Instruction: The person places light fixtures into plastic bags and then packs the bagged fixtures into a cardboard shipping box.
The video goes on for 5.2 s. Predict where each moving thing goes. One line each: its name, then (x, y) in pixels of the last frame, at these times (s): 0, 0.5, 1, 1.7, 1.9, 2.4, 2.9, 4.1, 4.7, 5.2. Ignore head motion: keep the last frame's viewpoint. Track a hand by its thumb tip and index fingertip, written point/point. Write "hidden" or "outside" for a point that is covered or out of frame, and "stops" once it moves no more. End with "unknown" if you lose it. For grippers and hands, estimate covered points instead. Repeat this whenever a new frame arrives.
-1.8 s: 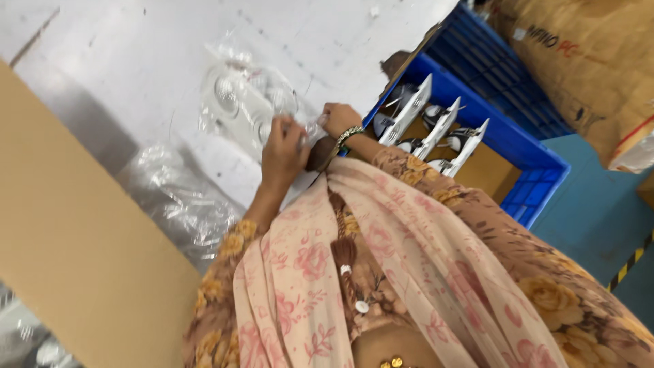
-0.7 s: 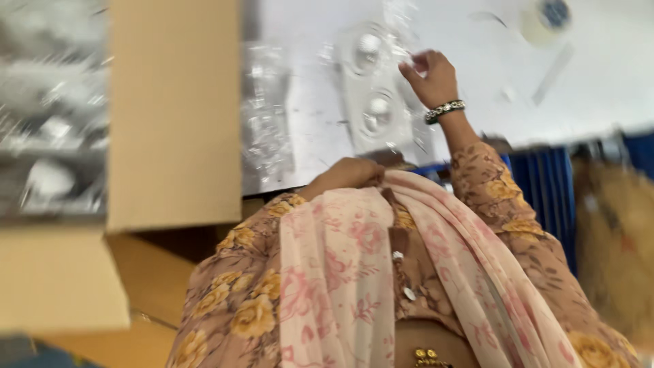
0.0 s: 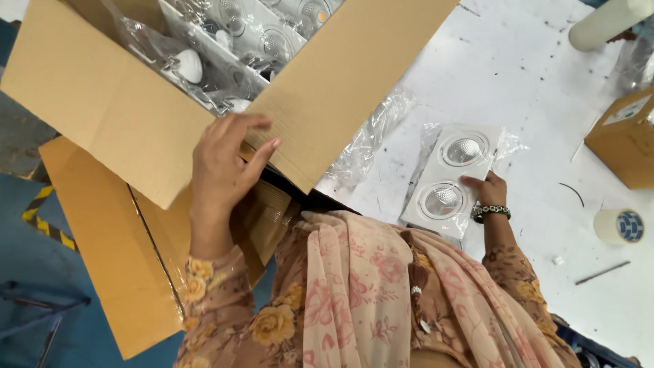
white twin-spot light fixture in clear bag: (454, 176) (536, 60) outside outside outside hidden hidden hidden hidden hidden
clear plastic bag: hidden hidden hidden hidden hidden hidden hidden (403, 184) (366, 216) (463, 246)
pile of clear plastic bags: (370, 138) (370, 138) (370, 138) (370, 138) (370, 138) (370, 138) (370, 138) (407, 179) (395, 174) (422, 197)
large open cardboard box: (225, 61) (225, 57) (228, 70) (257, 61) (259, 63) (230, 56) (255, 101) stops
left hand: (278, 141)/(263, 119) (300, 154)/(279, 120) (302, 169)/(288, 135) (306, 172)/(296, 134) (309, 164)/(297, 130) (309, 167)/(294, 129) (393, 278)/(394, 271) (355, 204)/(354, 195) (329, 235)/(335, 238) (395, 232)/(400, 238)
right hand: (463, 178)/(468, 177) (546, 87)/(580, 89) outside outside outside (521, 207)/(529, 206) (443, 270)/(442, 264) (401, 228)/(418, 202) (378, 203)/(380, 184) (519, 278)/(485, 238)

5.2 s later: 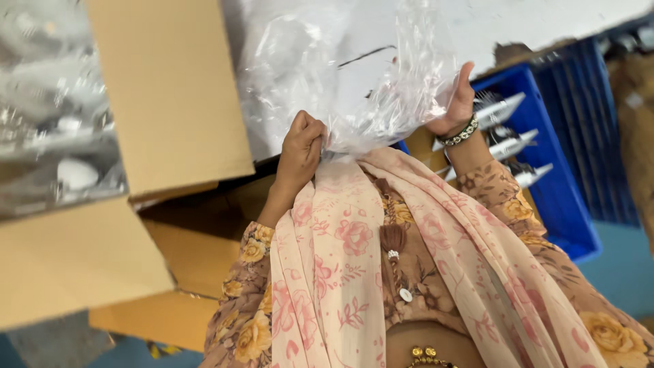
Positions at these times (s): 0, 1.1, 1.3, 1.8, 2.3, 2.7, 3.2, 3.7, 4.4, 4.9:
white twin-spot light fixture: (531, 176) (531, 176) (531, 176) (531, 176) (531, 176) (531, 176) (526, 199) (527, 198) (480, 159) (353, 141)
clear plastic bag: (388, 87) (499, 108) (482, 111) (409, 140) (387, 164) (386, 177) (368, 191) (374, 184) (399, 150) (279, 137)
left hand: (317, 134)/(325, 135) (420, 142)/(405, 86) (415, 102)/(413, 86) (399, 114)/(413, 103) (377, 148)/(373, 145) (386, 186)/(382, 187) (363, 193)/(357, 196) (366, 187)/(358, 190) (399, 128)/(400, 130) (317, 74)/(326, 79)
right hand: (464, 67)/(410, 53) (559, 110)/(546, 109) (540, 114)/(527, 116) (429, 148)/(427, 145) (440, 204)/(443, 202) (464, 214)/(455, 224) (485, 208)/(472, 210) (490, 214)/(485, 215) (508, 187)/(514, 171) (392, 136)/(392, 126)

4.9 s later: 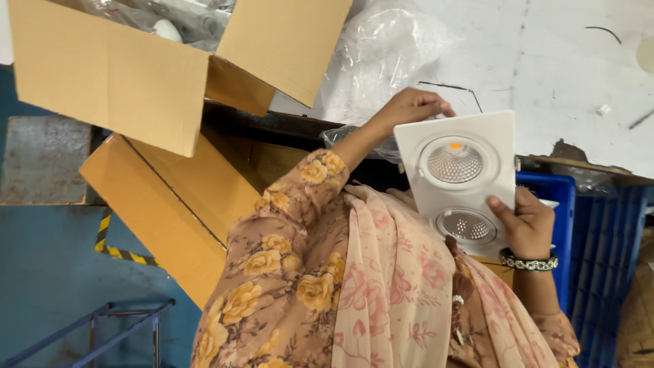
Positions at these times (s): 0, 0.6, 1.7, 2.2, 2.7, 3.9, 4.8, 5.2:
white twin-spot light fixture: (460, 186) (537, 182) outside (626, 208) (619, 188) (569, 156) (563, 165) (574, 146)
clear plastic bag: (373, 141) (497, 111) (578, 95) (627, 121) (627, 68) (554, 120) (522, 111) (512, 109)
left hand: (449, 104)/(450, 113) (506, 91)/(494, 88) (566, 139)/(568, 141) (583, 164)/(594, 168) (526, 152)/(528, 146) (461, 166)/(467, 161) (459, 155)/(456, 159) (449, 157)/(439, 155)
right hand: (492, 200)/(496, 190) (519, 212)/(527, 210) (543, 219)/(550, 225) (544, 206)/(542, 206) (593, 201)/(583, 195) (557, 173)/(547, 170) (543, 176)/(553, 174) (504, 198)/(512, 201)

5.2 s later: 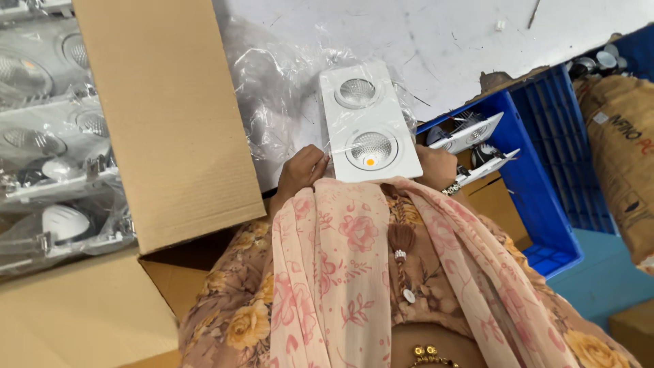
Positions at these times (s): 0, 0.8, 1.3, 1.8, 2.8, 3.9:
white twin-spot light fixture: (366, 121) (361, 84) (352, 68) (340, 69) (383, 105) outside
clear plastic bag: (358, 87) (358, 99) (359, 91) (341, 84) (381, 108) outside
large open cardboard box: (97, 143) (97, 143) (97, 143) (97, 143) (97, 143) outside
left hand: (327, 158)/(320, 160) (311, 62)/(317, 81) (295, 63)/(302, 77) (282, 40)/(293, 53) (356, 158)/(350, 168) (88, 187)/(8, 177)
right hand: (405, 159)/(415, 156) (405, 74)/(408, 92) (428, 23)/(426, 52) (370, 124)/(383, 99) (395, 65)/(398, 73) outside

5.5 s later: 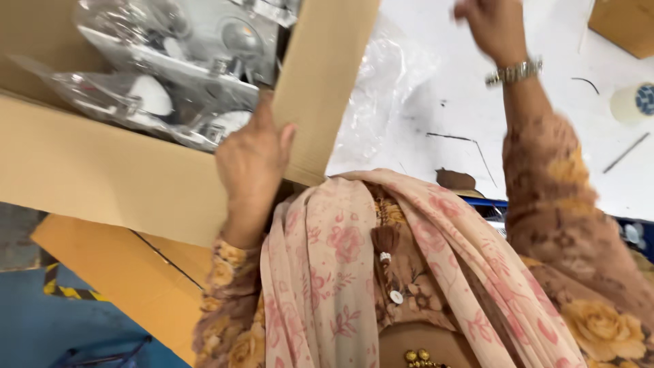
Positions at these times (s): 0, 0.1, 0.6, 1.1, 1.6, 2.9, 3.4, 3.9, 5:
clear plastic bag: hidden hidden hidden (338, 126) (324, 131) (391, 185) (454, 173) (467, 165) (493, 183)
pile of clear plastic bags: (378, 92) (378, 92) (378, 92) (338, 106) (332, 111) (326, 124) stops
large open cardboard box: (174, 82) (175, 83) (149, 74) stops
left hand: (295, 126)/(266, 92) (292, 123)/(266, 86) (317, 157)/(322, 147) (328, 141)/(326, 132) (297, 123)/(289, 116) (366, 190)/(369, 180) (433, 193)/(429, 192) (407, 146)/(400, 156) (450, 205)/(465, 191)
right hand: (467, 33)/(468, 40) (461, 87)/(461, 91) (394, 98)/(398, 92) (345, 106)/(345, 75) (340, 117)/(336, 90) (404, 151)/(412, 125) (464, 200)/(497, 191) (528, 225)/(527, 222) (458, 204)/(449, 204)

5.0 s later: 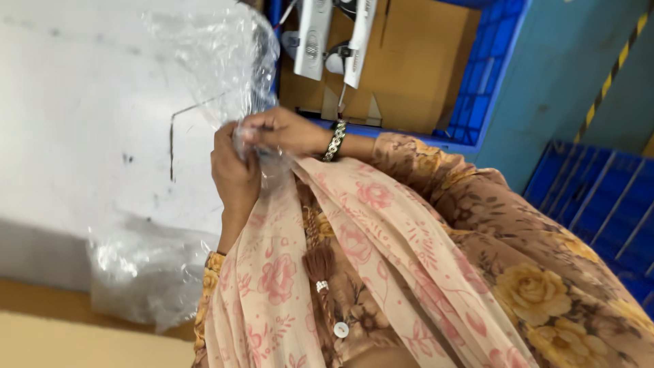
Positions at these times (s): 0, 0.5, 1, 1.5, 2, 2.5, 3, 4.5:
white twin-spot light fixture: (359, 36) (359, 36) (385, 36) (402, 64) (240, 4) (138, 43) (147, 48) (138, 146)
clear plastic bag: (225, 72) (211, 110) (223, 106) (236, 69) (163, 159) (107, 183) (76, 221) hidden
left hand: (249, 143)/(230, 123) (231, 153)/(228, 149) (239, 152)/(238, 148) (246, 123)/(241, 110) (155, 177)/(146, 171) (77, 218)/(69, 213) (32, 246)/(30, 252) unknown
right hand: (247, 139)/(246, 145) (367, 79)/(371, 88) (379, 60)/(383, 62) (420, 66)/(428, 68) outside (155, 1)/outside outside/(194, 1) (170, 95)/(166, 86)

